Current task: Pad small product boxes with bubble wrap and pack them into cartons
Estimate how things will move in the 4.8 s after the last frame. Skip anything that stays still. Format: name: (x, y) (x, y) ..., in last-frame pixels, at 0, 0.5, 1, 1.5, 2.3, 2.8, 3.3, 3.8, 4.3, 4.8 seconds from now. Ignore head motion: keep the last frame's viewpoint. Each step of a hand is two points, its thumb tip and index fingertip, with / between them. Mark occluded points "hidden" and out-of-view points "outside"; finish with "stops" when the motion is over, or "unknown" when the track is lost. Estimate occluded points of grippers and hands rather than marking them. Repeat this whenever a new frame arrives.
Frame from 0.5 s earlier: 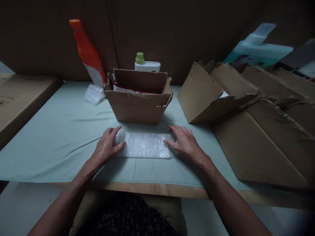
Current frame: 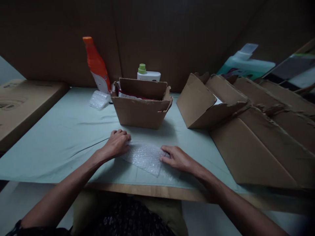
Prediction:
clear bubble wrap sheet: (143, 157) (136, 170) (135, 170) (133, 152) (133, 156) (134, 159) (132, 164) (141, 169) (180, 103) (139, 96)
left hand: (125, 145)/(128, 142) (123, 157)/(135, 147) (132, 192)/(139, 177) (130, 167)/(128, 151) (126, 165)/(128, 155) (128, 163)/(129, 151) (130, 169)/(131, 160) (135, 172)/(134, 158) (131, 108)/(136, 96) (128, 111)/(130, 107)
right hand: (159, 159)/(165, 160) (144, 179)/(140, 181) (148, 187)/(142, 190) (144, 178)/(135, 166) (142, 174)/(138, 166) (140, 170)/(138, 160) (136, 166)/(135, 159) (145, 175)/(143, 174) (187, 114)/(189, 113) (150, 102)/(150, 105)

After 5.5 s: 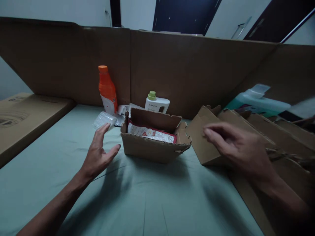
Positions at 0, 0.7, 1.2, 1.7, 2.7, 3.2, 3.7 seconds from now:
clear bubble wrap sheet: (144, 154) (136, 174) (136, 174) (136, 174) hidden hidden hidden
open carton with red and white packet: (154, 138) (162, 173) (141, 158) (144, 159) outside (19, 97) (33, 92)
left hand: (118, 144)/(111, 124) (131, 201)/(128, 178) (111, 208)/(95, 174) (116, 198)/(106, 156) (5, 149)/outside unknown
right hand: (200, 130)/(197, 131) (183, 192)/(185, 184) (167, 179)/(168, 158) (153, 177)/(159, 163) (23, 125)/(39, 103) (27, 114)/(39, 103) (60, 125)/(57, 116)

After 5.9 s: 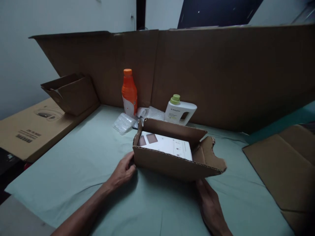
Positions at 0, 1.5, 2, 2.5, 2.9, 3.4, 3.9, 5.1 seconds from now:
open carton with white product box: (172, 154) (168, 152) (168, 152) (168, 152) (168, 152) (168, 156) (169, 137) (169, 137)
long bubble wrap strip: (124, 123) (153, 219) (158, 211) (152, 205) (151, 206) (158, 212) (158, 212) (155, 231)
left hand: (133, 162)/(139, 150) outside/(129, 222) (117, 186)/(117, 172) (131, 211)/(138, 199) (112, 197)/(108, 185) (139, 167)/(136, 148) (132, 163)/(129, 148) outside
right hand: (196, 178)/(189, 169) (172, 228)/(166, 224) (203, 225)/(208, 204) (186, 226)/(183, 205) (197, 216)/(196, 205) (185, 184)/(187, 173) (189, 185)/(188, 174) outside

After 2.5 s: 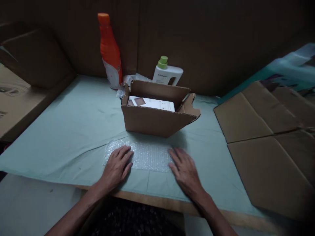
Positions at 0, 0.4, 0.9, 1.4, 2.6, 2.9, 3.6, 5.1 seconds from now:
open carton with white product box: (157, 111) (157, 111) (157, 115) (158, 100) stops
long bubble wrap strip: (145, 155) (144, 156) (150, 159) (150, 159) (148, 167) (149, 156) (147, 157) (153, 177)
left hand: (129, 162)/(133, 153) (111, 156)/(106, 148) (132, 130)/(127, 115) (125, 129)/(121, 117) (132, 202)/(142, 177) (139, 168)/(138, 149) (139, 171)/(142, 158) (149, 180)/(151, 156)
right hand: (170, 163)/(168, 152) (177, 156)/(178, 150) (170, 137)/(172, 129) (173, 138)/(173, 131) (165, 212)/(155, 183) (165, 191)/(161, 178) (158, 178)/(155, 170) (159, 175)/(155, 167)

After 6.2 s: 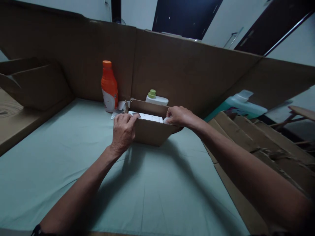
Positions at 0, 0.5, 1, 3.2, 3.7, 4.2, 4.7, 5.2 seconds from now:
open carton with white product box: (150, 125) (149, 125) (148, 124) hidden outside stops
open carton with red snack bag: (249, 197) (249, 197) (249, 197) (249, 197) (249, 197) (249, 197) (250, 197) (144, 168)
left hand: (132, 124)/(139, 116) (132, 123)/(138, 113) (130, 137)/(124, 123) unknown
right hand: (168, 122)/(167, 121) (170, 116)/(168, 117) (161, 139)/(164, 127) (24, 128)/(28, 111) (105, 163)/(101, 157) (245, 178)/(256, 163) (243, 201)/(231, 191) (205, 188)/(202, 174)

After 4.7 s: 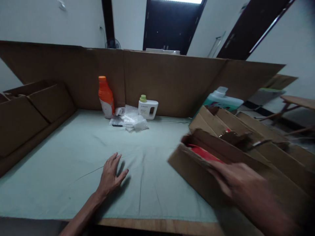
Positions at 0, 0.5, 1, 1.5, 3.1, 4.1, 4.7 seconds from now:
open carton with red snack bag: (217, 167) (140, 162) (148, 163) (160, 138) (155, 148) (152, 137) (149, 148)
small bubble wrap piece: (133, 119) (133, 119) (133, 119) (133, 119) (132, 114) (139, 179) (139, 181)
left hand: (124, 168)/(121, 155) (113, 180)/(108, 169) (120, 176)/(120, 177) (132, 150)/(132, 139) (130, 110)/(128, 111) (133, 196)/(132, 184) (127, 170)/(121, 158)
right hand: (208, 169)/(203, 165) (184, 166)/(182, 157) unknown

